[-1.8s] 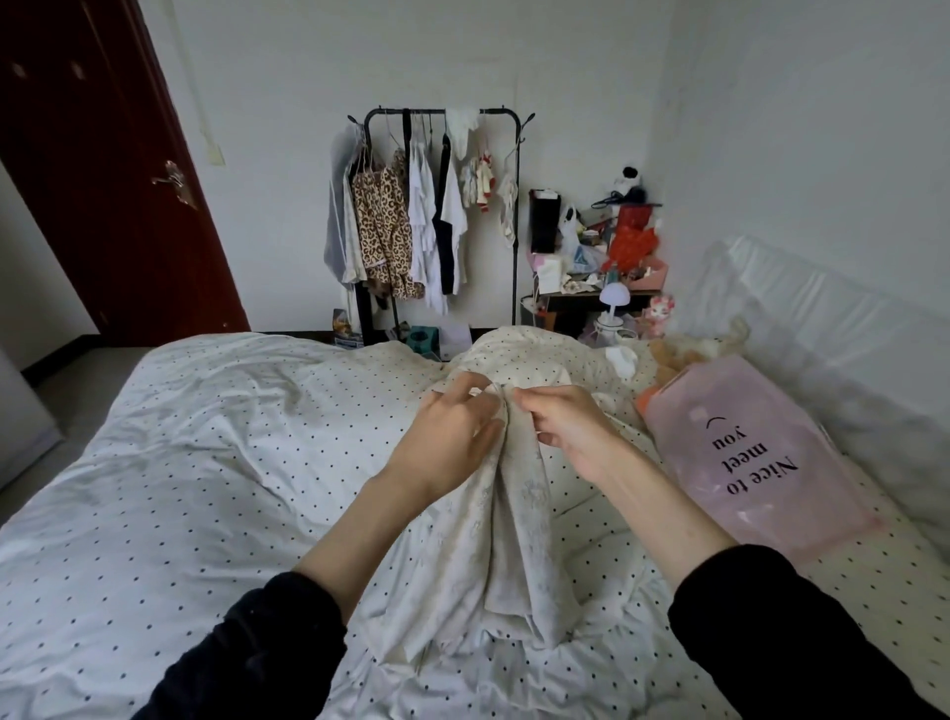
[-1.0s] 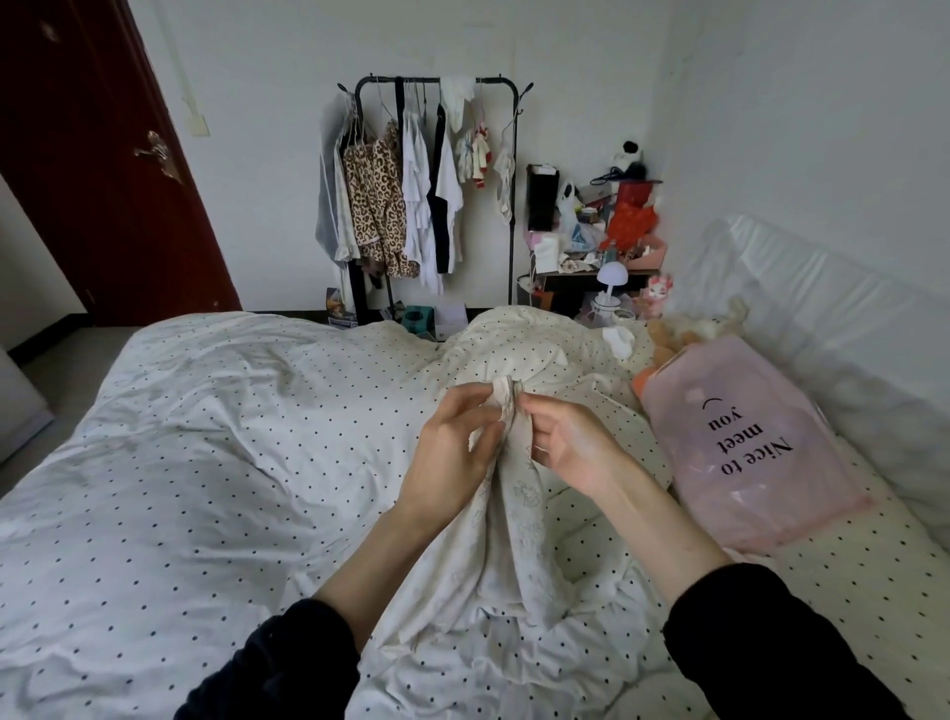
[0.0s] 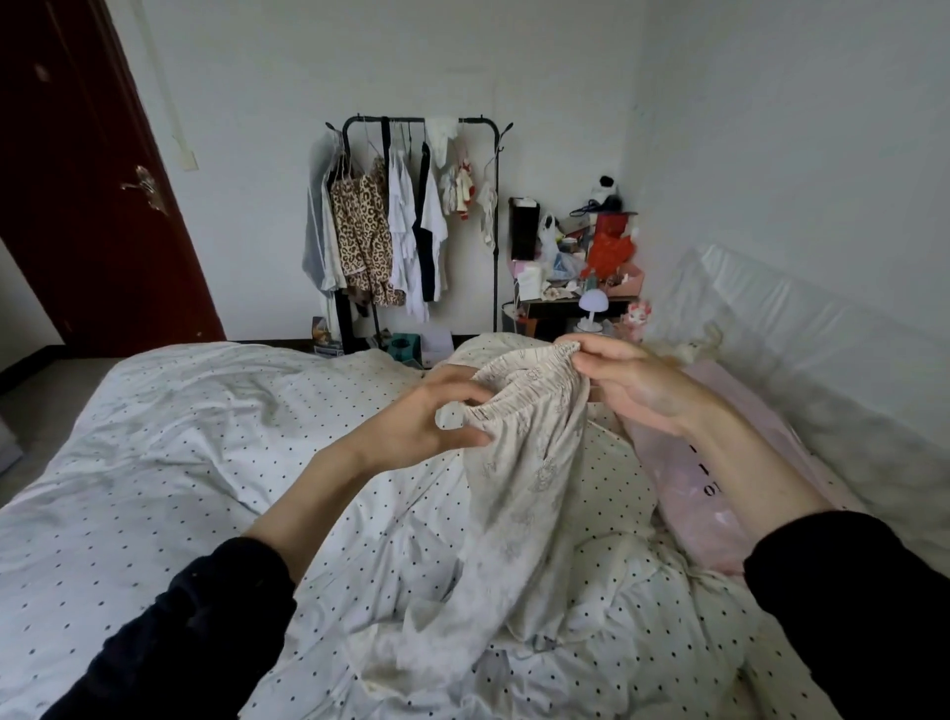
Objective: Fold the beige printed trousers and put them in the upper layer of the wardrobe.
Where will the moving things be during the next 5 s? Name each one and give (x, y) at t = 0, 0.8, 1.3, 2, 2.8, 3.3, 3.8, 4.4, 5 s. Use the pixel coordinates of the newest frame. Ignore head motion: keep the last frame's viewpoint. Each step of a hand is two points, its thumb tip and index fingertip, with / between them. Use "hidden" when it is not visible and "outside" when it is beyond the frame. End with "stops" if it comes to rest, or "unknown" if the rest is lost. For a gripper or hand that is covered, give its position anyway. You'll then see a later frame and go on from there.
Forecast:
beige printed trousers: (512, 512) (489, 138) outside (817, 5) (20, 702) (71, 672) (98, 707) (163, 707) outside
left hand: (498, 440)/(501, 407) outside unknown
right hand: (564, 365)/(540, 346) outside outside outside (23, 491)/(21, 505) (9, 526)/(1, 550) (123, 701)/(148, 671) outside outside

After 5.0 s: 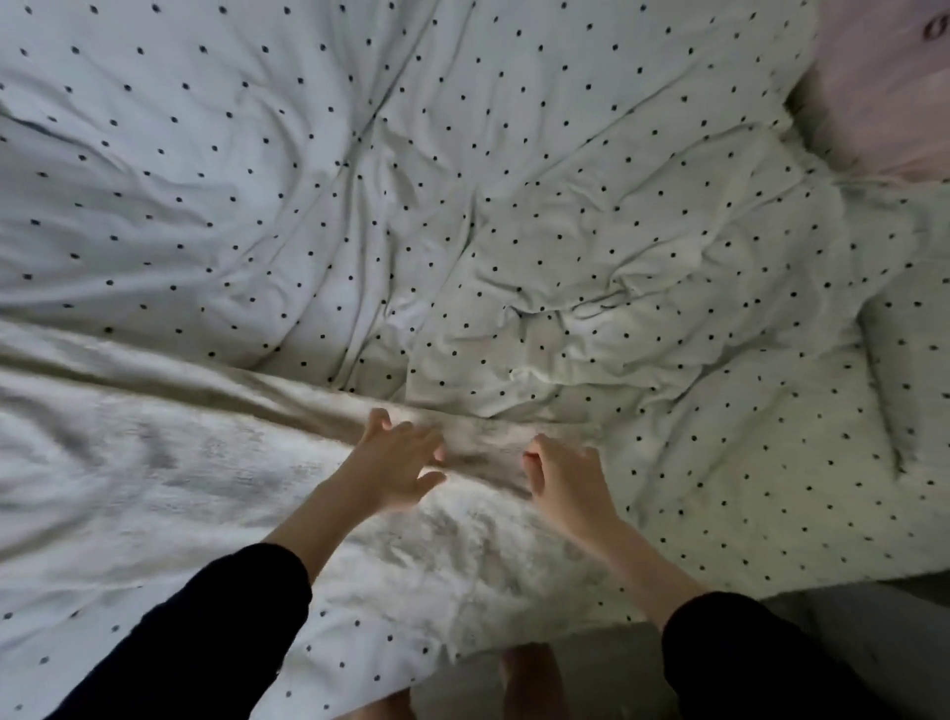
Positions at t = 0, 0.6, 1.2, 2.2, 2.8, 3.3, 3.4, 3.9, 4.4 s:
beige printed trousers: (237, 468) (285, 487) (233, 459) (261, 474) (275, 502) (249, 518) (245, 518) (183, 528) (222, 458)
left hand: (448, 464)/(445, 446) (468, 477)/(486, 459) (462, 375)/(471, 333) (527, 535)/(526, 526) (557, 560)/(559, 551) (559, 579)/(560, 572) (561, 594)/(564, 587) (489, 582)/(485, 558) (443, 381)/(451, 357)
right hand: (525, 457)/(529, 459) (585, 505)/(595, 495) (604, 348)/(606, 335) (552, 451)/(554, 464) (592, 513)/(594, 545) (582, 620)/(574, 564) (580, 625)/(567, 548) (581, 636)/(582, 620) (597, 454)/(638, 485)

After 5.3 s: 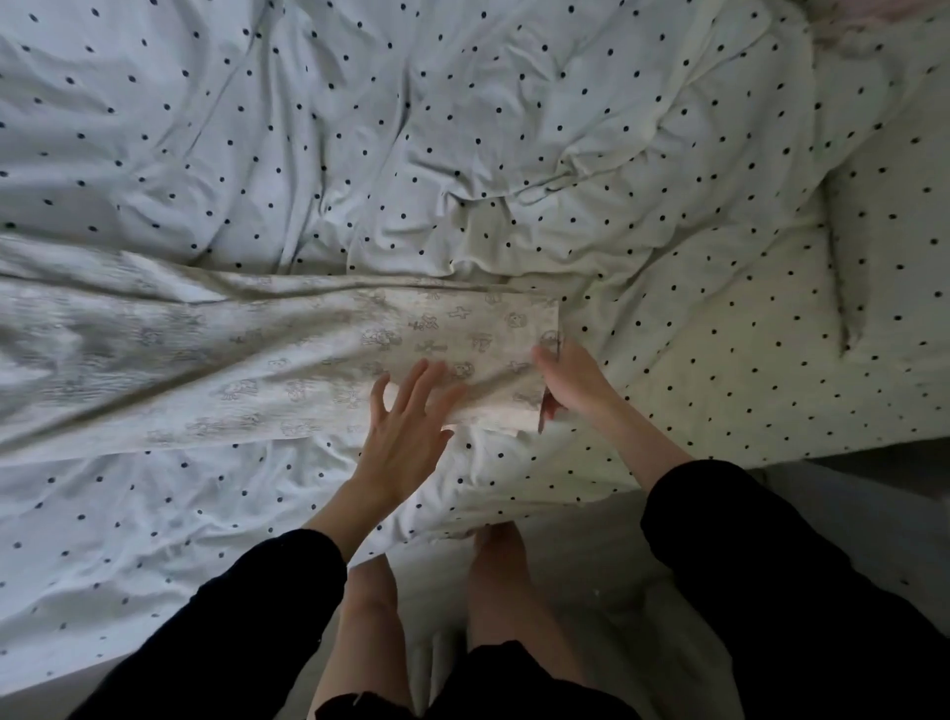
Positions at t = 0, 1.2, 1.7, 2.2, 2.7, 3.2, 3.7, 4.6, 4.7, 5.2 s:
beige printed trousers: (245, 356) (255, 354) (249, 358) (251, 377) (108, 371) (72, 379) (40, 361) outside outside outside
left hand: (444, 441)/(454, 387) (408, 419)/(451, 374) (396, 440)/(443, 383) (436, 472)/(467, 415) (277, 433)/(280, 379) outside outside outside outside outside
right hand: (538, 347)/(540, 370) (534, 375)/(533, 393) (501, 416)/(511, 426) (541, 449)/(547, 452) (378, 387)/(393, 342) (220, 317)/(248, 306) (180, 293)/(205, 265) outside outside outside

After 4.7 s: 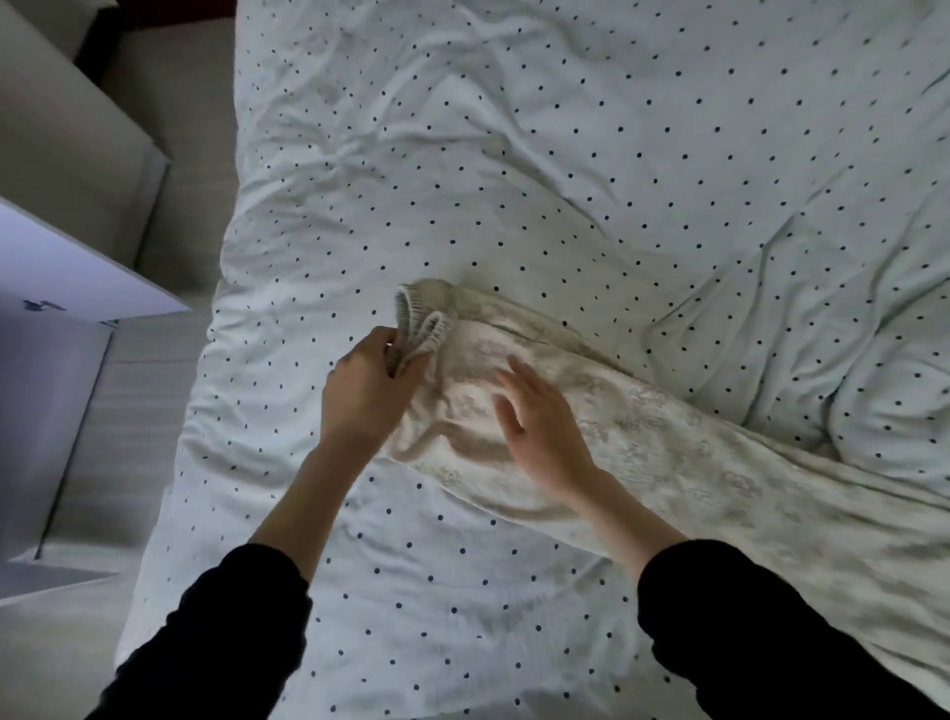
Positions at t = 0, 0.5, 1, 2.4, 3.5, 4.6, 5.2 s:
beige printed trousers: (675, 468) (767, 509) (837, 545) outside outside (949, 612) outside
left hand: (424, 348)/(400, 344) (514, 419)/(495, 383) (604, 422)/(586, 403) (882, 537)/(871, 504) outside (816, 646)/(852, 608) outside/(621, 671)
right hand: (494, 391)/(491, 357) (618, 420)/(614, 399) (663, 434)/(621, 434) outside outside outside/(927, 667) outside/(608, 711)

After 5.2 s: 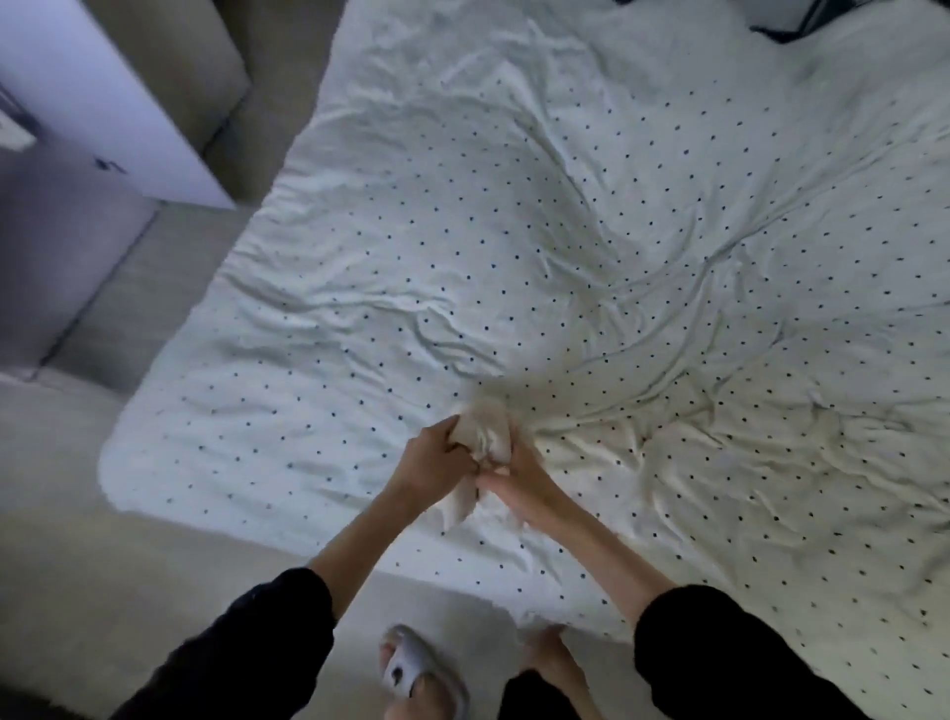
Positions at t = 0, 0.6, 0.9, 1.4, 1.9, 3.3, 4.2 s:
beige printed trousers: (479, 453) outside outside outside outside hidden hidden
left hand: (467, 454)/(482, 432) outside outside outside outside unknown
right hand: (469, 472)/(465, 438) outside outside outside outside unknown

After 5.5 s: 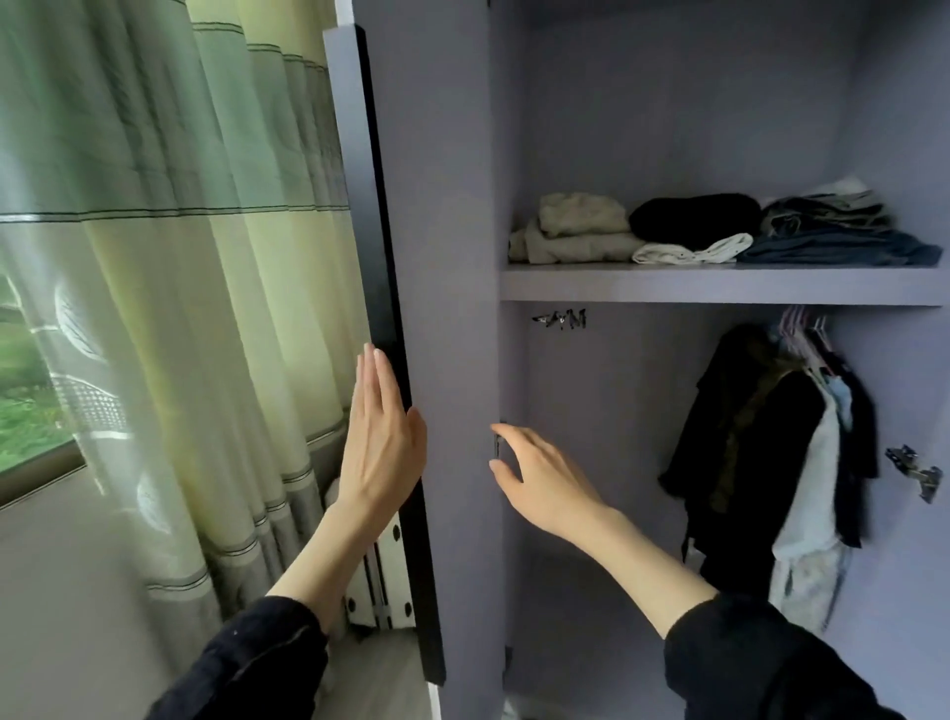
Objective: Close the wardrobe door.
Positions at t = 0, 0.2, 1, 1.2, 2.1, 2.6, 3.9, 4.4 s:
wardrobe door with long black handle: (430, 341) (439, 344) (585, 281) (610, 271) (583, 257) (622, 291) stops
plain pale wardrobe door: (920, 520) (920, 520) (920, 520) (920, 520) (920, 520) (920, 520) outside (947, 287)
left hand: (403, 412)/(377, 353) (401, 414)/(381, 353) (619, 389)/(644, 333) (646, 375)/(685, 322) (631, 367)/(661, 322) (725, 385)/(734, 348) outside (804, 438)/(751, 360)
right hand: (494, 453)/(491, 416) (489, 475)/(487, 435) (657, 423)/(659, 380) (679, 414)/(693, 365) (682, 366)/(703, 329) (833, 411)/(842, 370) outside (848, 394)/(859, 333)

